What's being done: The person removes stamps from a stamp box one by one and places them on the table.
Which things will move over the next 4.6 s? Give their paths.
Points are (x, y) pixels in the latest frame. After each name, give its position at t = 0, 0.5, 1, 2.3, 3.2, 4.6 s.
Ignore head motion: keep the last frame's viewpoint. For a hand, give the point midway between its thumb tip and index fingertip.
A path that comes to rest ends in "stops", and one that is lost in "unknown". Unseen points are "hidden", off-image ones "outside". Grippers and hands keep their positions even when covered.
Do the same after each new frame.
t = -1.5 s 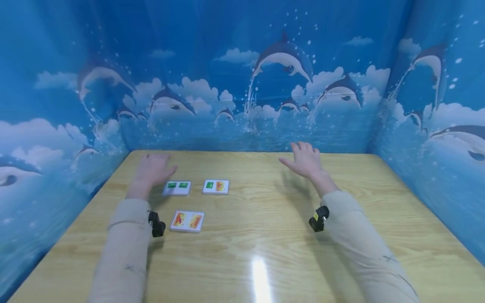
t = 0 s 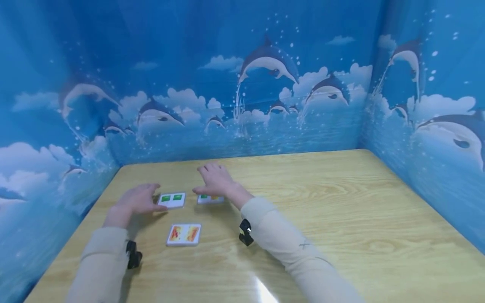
left hand: (163, 196) (168, 199) (171, 201) (167, 203) (170, 203) (171, 201)
right hand: (194, 179) (183, 190) (176, 197) (175, 203) stops

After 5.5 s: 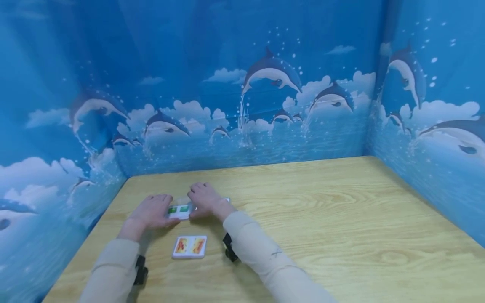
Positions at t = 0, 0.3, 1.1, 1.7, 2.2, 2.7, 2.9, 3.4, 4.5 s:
clear plastic box lid: (180, 205) (190, 198) (207, 187) (219, 188) stops
right hand: (187, 206) (197, 197) (213, 189) (225, 188) (224, 188) (214, 186) (204, 188) (185, 198) (184, 211)

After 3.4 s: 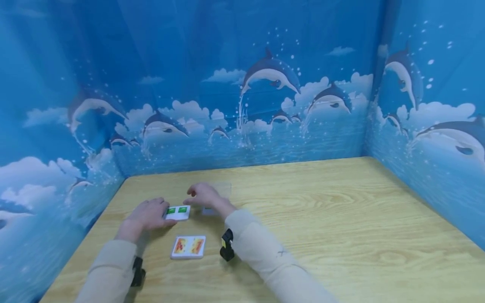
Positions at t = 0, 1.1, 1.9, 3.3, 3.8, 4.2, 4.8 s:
green stamp: (183, 210) (183, 210) (183, 209) (189, 192) (188, 195) (190, 197) (190, 203)
right hand: (184, 198) (183, 211) (185, 208) (192, 194) (191, 195) (193, 196) (183, 196)

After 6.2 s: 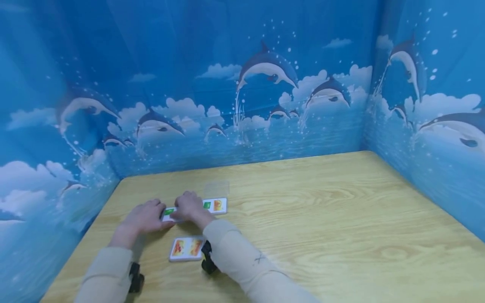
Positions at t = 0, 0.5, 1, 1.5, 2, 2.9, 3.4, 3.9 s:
green stamp: (169, 211) (169, 210) (169, 211) (168, 212) (173, 206) (178, 199) stops
right hand: (172, 212) (171, 212) (169, 213) (171, 210) (177, 206) (181, 200) (183, 195) (199, 186)

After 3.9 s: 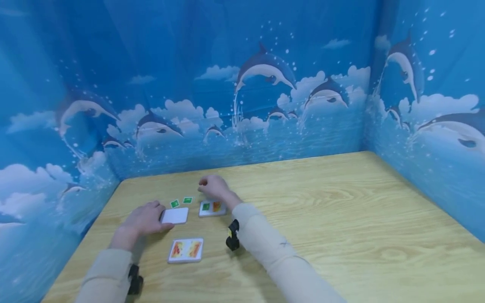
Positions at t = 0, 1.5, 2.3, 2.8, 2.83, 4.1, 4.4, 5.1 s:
clear plastic box lid: hidden (217, 191) (216, 188) (213, 189) (213, 189) (191, 202) (186, 203) (174, 209)
left hand: (169, 218) (169, 220) (169, 219) (169, 218) (169, 218) (186, 205) (181, 207) (169, 211)
right hand: (198, 187) (221, 191) (221, 189) (217, 188) (217, 188) (195, 203) (191, 204) (181, 211)

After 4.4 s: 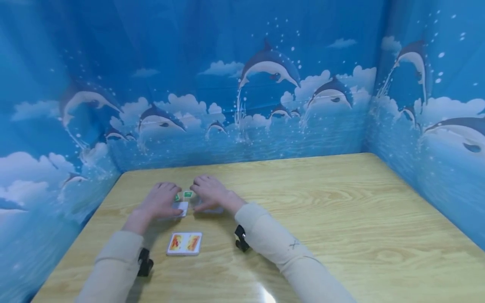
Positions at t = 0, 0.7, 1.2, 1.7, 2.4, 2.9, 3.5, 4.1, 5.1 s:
clear plastic box lid: (186, 198) (174, 204) (171, 208) (171, 209) stops
left hand: (181, 201) (169, 206) (166, 209) (167, 211) (168, 213) (168, 213) (168, 212) (167, 212) (170, 203)
right hand: (191, 199) (181, 206) (178, 210) (179, 211) (180, 212) (180, 212) (180, 211) (179, 212) (180, 204)

